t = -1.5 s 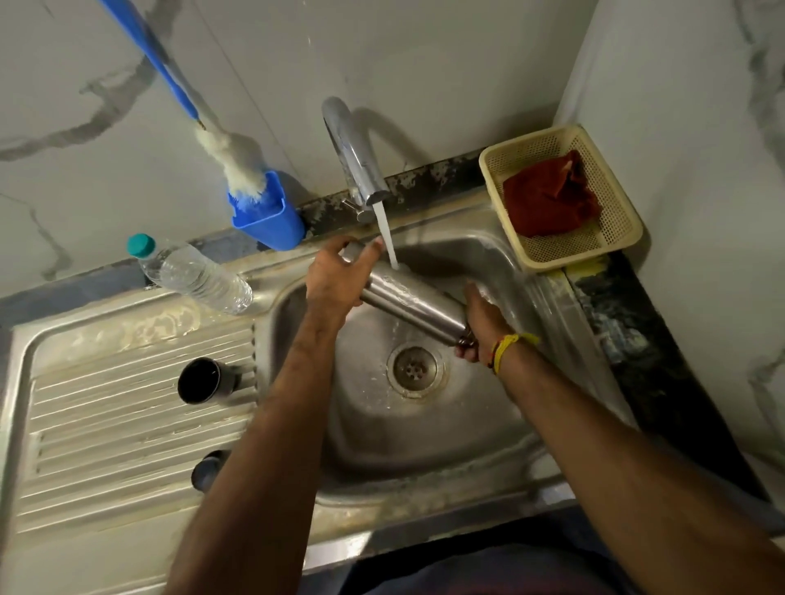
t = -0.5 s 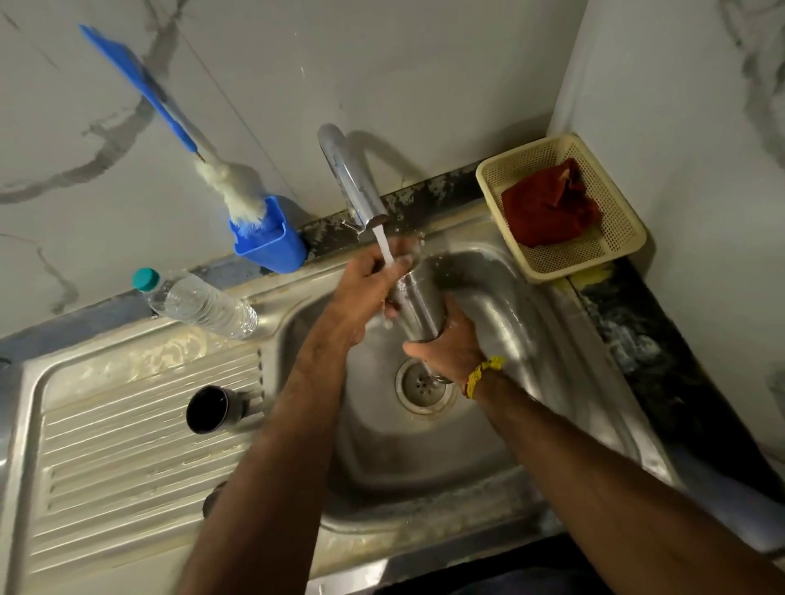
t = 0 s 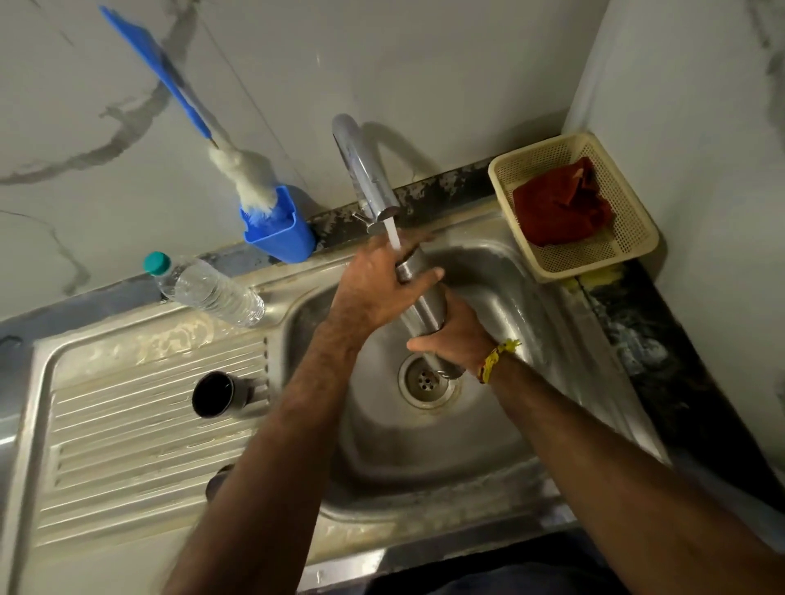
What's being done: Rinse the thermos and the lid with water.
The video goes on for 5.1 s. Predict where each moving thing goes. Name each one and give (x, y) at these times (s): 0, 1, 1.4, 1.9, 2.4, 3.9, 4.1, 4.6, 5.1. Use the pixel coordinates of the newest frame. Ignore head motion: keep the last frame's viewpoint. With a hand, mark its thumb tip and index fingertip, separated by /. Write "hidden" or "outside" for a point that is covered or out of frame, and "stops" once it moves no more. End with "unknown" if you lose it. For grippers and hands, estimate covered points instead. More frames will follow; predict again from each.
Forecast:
stainless steel thermos: (426, 309) (413, 300) (393, 282) (394, 325) (401, 313) (446, 383) (424, 400) (55, 502) (62, 505)
left hand: (440, 273)/(429, 243) (417, 256)/(380, 232) (356, 238)/(324, 238) (369, 351)/(383, 361) (416, 380)/(403, 343) (465, 404)/(410, 340) (434, 456)/(387, 412) (181, 496)/(109, 497) (153, 508)/(102, 501)
right hand: (409, 346)/(418, 299) (400, 334)/(403, 283) (402, 316)/(433, 266) (375, 330)/(402, 285) (380, 335)/(408, 284) (459, 341)/(447, 361) (416, 358)/(452, 332) (260, 476)/(267, 449) (229, 512)/(216, 475)

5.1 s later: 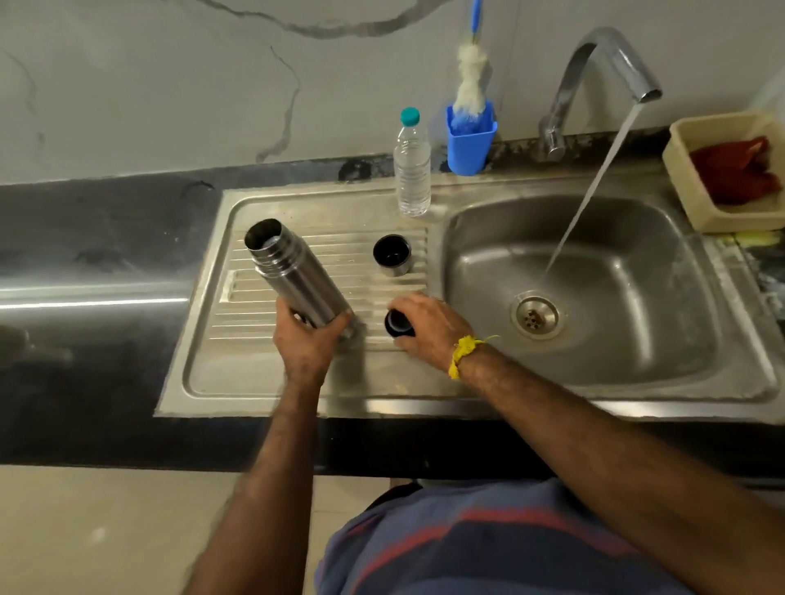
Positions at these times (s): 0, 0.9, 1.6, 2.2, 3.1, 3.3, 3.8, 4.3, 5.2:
black thermos stopper: (400, 323) (511, 287) (595, 199) (587, 197) (605, 193) (598, 192) (590, 190) (594, 195) (555, 234)
left hand: (350, 311)/(308, 297) (383, 314)/(314, 322) (581, 193)/(588, 190) (584, 173)/(585, 186) (609, 167)/(611, 175) (607, 165)/(607, 175) (599, 155)/(592, 170) (569, 195)/(587, 201) (576, 247)/(551, 225)
right hand: (398, 339)/(391, 309) (492, 301)/(507, 283) (581, 200)/(591, 186) (607, 177)/(594, 185) (610, 176)/(587, 193) (604, 182)/(588, 200) (611, 169)/(584, 190) (587, 191)/(606, 180) (581, 223)/(584, 221)

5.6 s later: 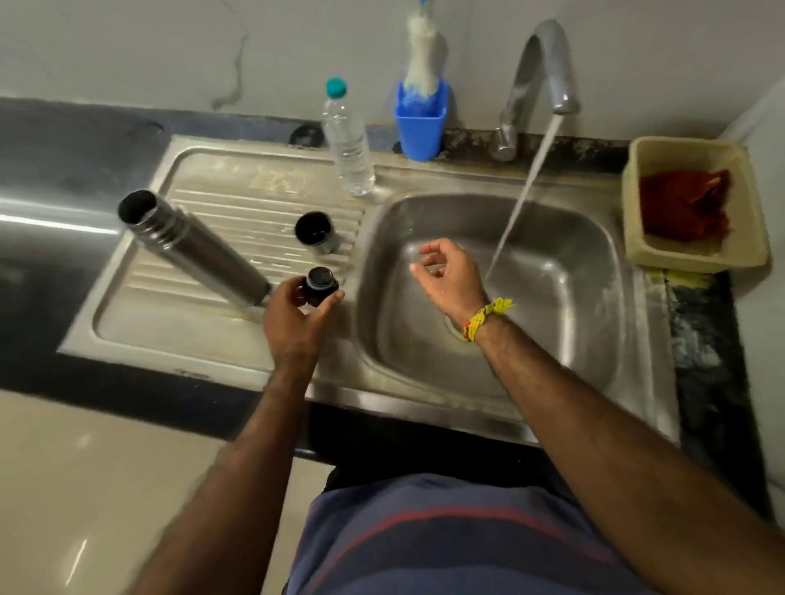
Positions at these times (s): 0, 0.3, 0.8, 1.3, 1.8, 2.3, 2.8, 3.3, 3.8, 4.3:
black thermos stopper: (319, 286) (297, 299) (302, 295) stops
steel cup lid with black interior: (316, 232) (316, 232) (368, 231) (517, 208) (509, 206) (499, 206) (519, 213) (510, 222) (510, 222) (527, 238)
left hand: (344, 290)/(316, 283) (315, 314)/(295, 294) (320, 283)/(292, 255) (520, 197)/(510, 194) (505, 204)/(525, 200) (489, 210)/(510, 207) (540, 184)/(540, 193) (517, 188)/(525, 200) (524, 181)/(522, 200) (557, 205)/(536, 215)
right hand: (411, 267)/(420, 256) (342, 272)/(339, 237) (357, 257)/(366, 247) (502, 230)/(498, 236) (506, 235)/(492, 231) (501, 231)/(485, 225) (515, 210)/(504, 215) (527, 201)/(510, 210) (543, 212)/(511, 216) (544, 209)/(519, 212)

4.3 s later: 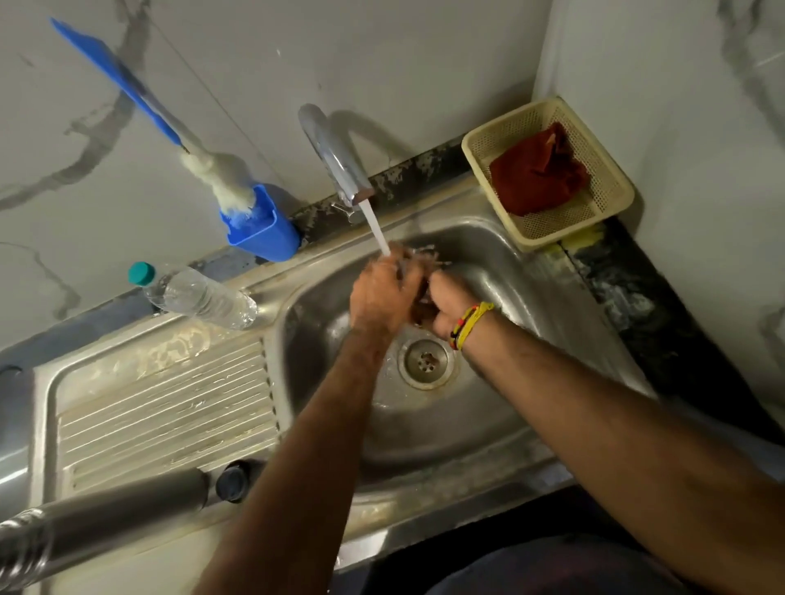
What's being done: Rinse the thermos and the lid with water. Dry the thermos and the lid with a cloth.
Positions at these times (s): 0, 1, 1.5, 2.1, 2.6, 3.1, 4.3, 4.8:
steel cup lid with black interior: (417, 285) (409, 305) (267, 349) (228, 378) stops
red cloth: (537, 171) (537, 171) (537, 171) (537, 171) (537, 171) (537, 171) (537, 156) (530, 185)
left hand: (420, 250)/(410, 263) (317, 387)/(273, 370) (338, 422)/(272, 392) (344, 424)/(285, 388) (339, 422)/(275, 391) (326, 283)/(330, 258) (383, 293)/(358, 250) (435, 254)/(432, 236)
right hand: (414, 254)/(394, 269) (397, 272)/(408, 301) (260, 382)/(270, 341) (219, 413)/(223, 357) (321, 376)/(332, 361) (427, 328)/(431, 328) (503, 160)/(518, 152) (589, 165)/(566, 159)

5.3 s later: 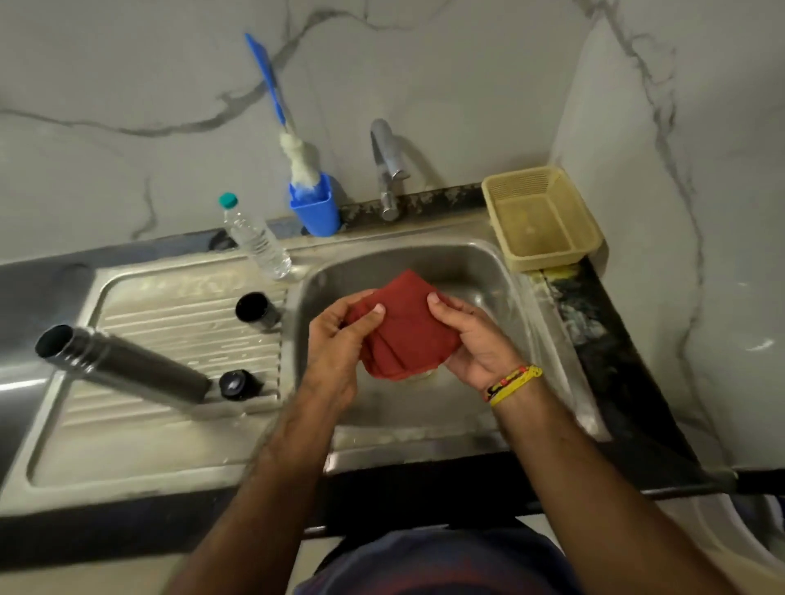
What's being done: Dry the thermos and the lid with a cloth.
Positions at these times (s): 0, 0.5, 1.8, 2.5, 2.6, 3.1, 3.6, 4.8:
stainless steel thermos: (125, 366) (125, 366) (270, 291) (380, 342) (379, 355) (353, 367) (354, 364) (340, 282)
red cloth: (404, 326) (340, 341) (418, 328) (463, 292) (454, 275) (357, 291) (355, 295) (335, 327)
left hand: (383, 313)/(379, 298) (248, 368)/(220, 359) (280, 303)/(286, 280) (392, 311)/(394, 334) (391, 329)/(393, 354) (345, 332)/(352, 315) (332, 322)/(353, 314) (312, 268)/(352, 288)
right hand: (427, 300)/(413, 297) (333, 332)/(337, 318) (413, 313)/(427, 308) (451, 298)/(461, 294) (446, 288)/(455, 273) (368, 321)/(364, 266) (362, 320)/(357, 271) (342, 363)/(318, 313)

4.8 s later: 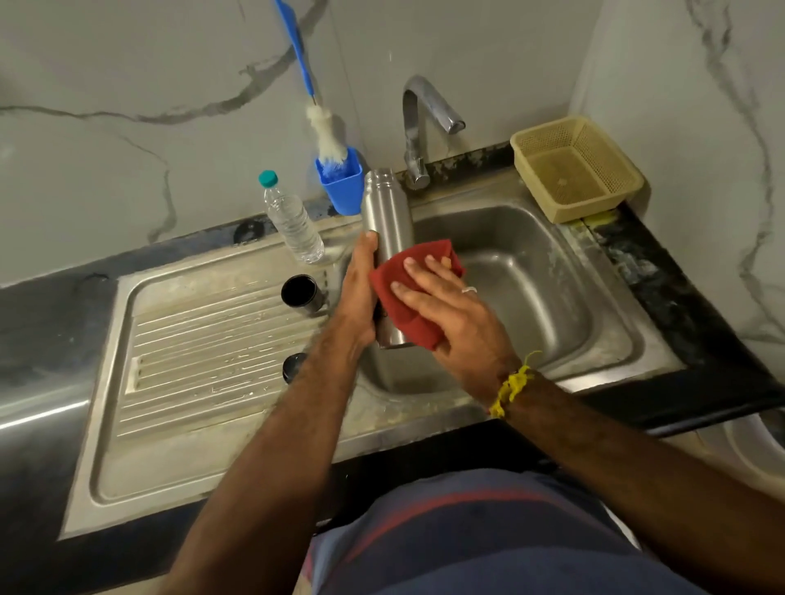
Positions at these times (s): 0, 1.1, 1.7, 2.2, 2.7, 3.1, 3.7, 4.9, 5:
stainless steel thermos: (390, 255) (383, 270) (411, 286) (424, 309) (417, 314) (397, 291) (380, 263) (398, 317) (393, 320)
red cloth: (415, 291) (427, 318) (427, 263) (442, 238) (430, 246) (419, 279) (405, 304) (411, 292) (401, 296)
left hand: (375, 237)/(410, 257) (394, 238)/(397, 262) (404, 259)/(407, 264) (418, 276)/(416, 285) (402, 277)/(412, 289) (382, 257)/(400, 265) (379, 232)/(402, 261) (386, 286)/(399, 295) (380, 291)/(400, 301)
right hand: (423, 327)/(398, 278) (434, 339)/(427, 293) (434, 292)/(429, 242) (445, 267)/(444, 218) (444, 273)/(432, 227) (430, 306)/(416, 256) (415, 335)/(394, 293) (418, 319)/(402, 277) (412, 328)/(387, 290)

